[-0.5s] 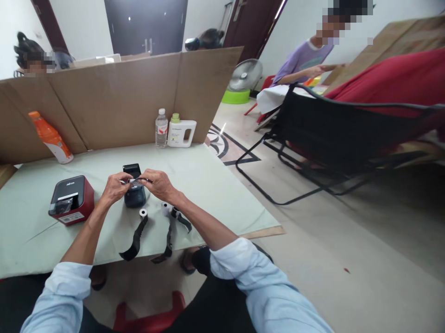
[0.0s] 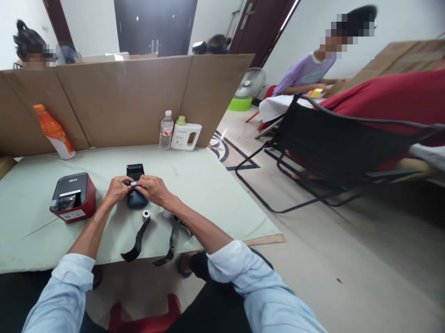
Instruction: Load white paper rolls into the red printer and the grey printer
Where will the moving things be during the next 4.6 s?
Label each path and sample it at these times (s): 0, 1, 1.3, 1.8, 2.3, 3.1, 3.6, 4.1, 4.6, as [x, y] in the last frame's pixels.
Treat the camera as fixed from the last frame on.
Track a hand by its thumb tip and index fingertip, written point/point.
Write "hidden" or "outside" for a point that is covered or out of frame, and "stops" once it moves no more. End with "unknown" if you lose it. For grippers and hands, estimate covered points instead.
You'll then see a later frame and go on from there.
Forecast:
small grey printer: [137, 193] [136, 191] [136, 193] [135, 193] [137, 194] [137, 193] [138, 191] [161, 182] [173, 185]
left hand: [133, 186]/[134, 183] [126, 180]/[128, 168] [127, 190]/[133, 183] [128, 190]/[133, 185] [128, 196]/[133, 189] [133, 205]/[131, 187] [133, 205]/[131, 182] [155, 197]/[156, 174] [168, 198]/[169, 176]
right hand: [136, 187]/[134, 188] [134, 199]/[136, 201] [135, 198]/[136, 203] [134, 201]/[136, 203] [152, 194]/[143, 189] [155, 192]/[147, 186] [154, 196]/[146, 199] [176, 186]/[166, 186] [188, 187]/[179, 185]

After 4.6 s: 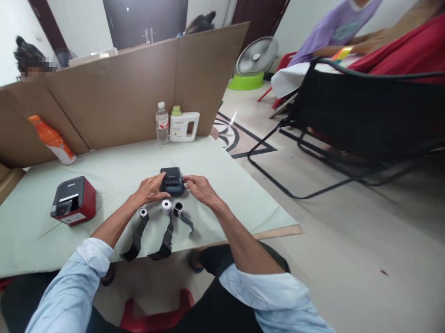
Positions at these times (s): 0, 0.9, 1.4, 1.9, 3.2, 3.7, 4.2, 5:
red and black printer: [74, 201] [74, 206] [76, 202] [127, 188] [129, 188] [129, 188] [127, 189] [126, 191]
left hand: [168, 195]/[167, 173] [59, 207]/[57, 204] [70, 202]/[71, 196] [123, 190]/[122, 182] [124, 201]/[121, 185] [122, 202]/[121, 192] [121, 201]/[122, 193] [126, 195]/[124, 181]
right hand: [188, 182]/[179, 180] [112, 204]/[105, 190] [95, 211]/[85, 205] unknown

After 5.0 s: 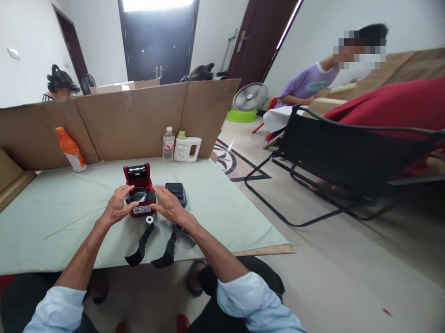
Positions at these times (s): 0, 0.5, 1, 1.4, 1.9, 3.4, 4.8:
paper roll with long dark strip: [140, 195] [138, 186] [142, 178] [188, 205] [196, 221] [178, 217] [174, 222]
left hand: [136, 201]/[136, 189] [136, 186]/[137, 187] [140, 187]/[144, 183] [182, 204]/[192, 205] [191, 218]/[198, 218] [160, 213]/[167, 215] [144, 221]/[150, 219]
right hand: [151, 205]/[147, 186] [141, 184]/[141, 187] [155, 171]/[158, 179] [220, 219]/[218, 220] [209, 230]/[205, 220] [176, 220]/[173, 216] [169, 220]/[164, 207]

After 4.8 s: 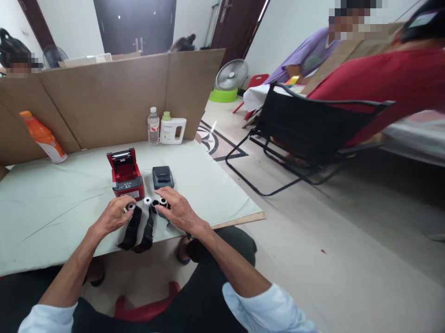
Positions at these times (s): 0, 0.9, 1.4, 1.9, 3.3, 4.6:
paper roll with black strip: [131, 207] [123, 204] [123, 176] [124, 181] [124, 180] hidden
left hand: [132, 209]/[137, 206] [124, 205]/[129, 203] [119, 178]/[125, 173] [117, 177]/[120, 172] [118, 180]/[125, 175] [118, 196]/[119, 181]
right hand: [156, 205]/[151, 193] [141, 212]/[127, 205] [138, 183]/[125, 181] [140, 187]/[127, 183] [133, 186]/[126, 184] [129, 201]/[127, 198]

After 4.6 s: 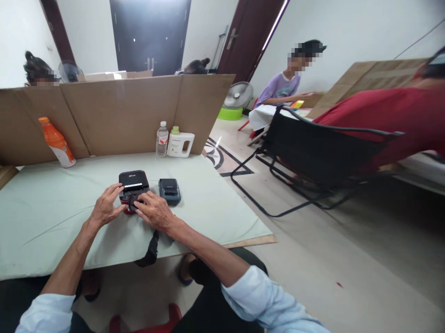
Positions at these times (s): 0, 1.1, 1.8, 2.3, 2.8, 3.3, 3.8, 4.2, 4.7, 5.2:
right hand: [136, 211]/[134, 207] [144, 208]/[143, 187] [144, 207]/[143, 189] [144, 205]/[141, 184] [146, 205]/[141, 187] [154, 201]/[152, 183] [174, 191]/[171, 196] [171, 202]/[168, 206] [158, 200]/[152, 188] [151, 198]/[141, 189]

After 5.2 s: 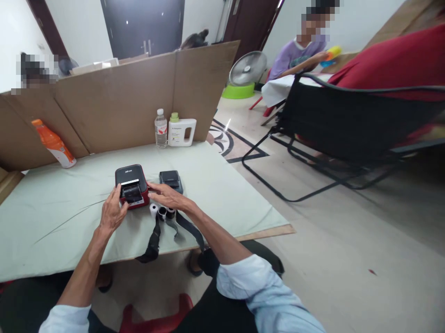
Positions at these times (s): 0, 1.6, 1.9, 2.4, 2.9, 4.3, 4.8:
red and black printer: [131, 186] [102, 191] [83, 199] stops
small grey printer: [170, 181] [170, 181] [170, 181] [170, 181] [171, 182] [137, 191] [137, 191]
left hand: [126, 201]/[121, 183] [100, 204]/[91, 186] [82, 210]/[73, 194] [123, 204]/[125, 191] [138, 204]/[136, 192] [134, 206]/[132, 191] [127, 195]/[131, 191]
right hand: [149, 195]/[138, 186] [116, 204]/[109, 200] [99, 210]/[97, 207] [174, 168]/[170, 162] [178, 177]/[178, 179] [147, 190]/[144, 188] [149, 198]/[146, 192]

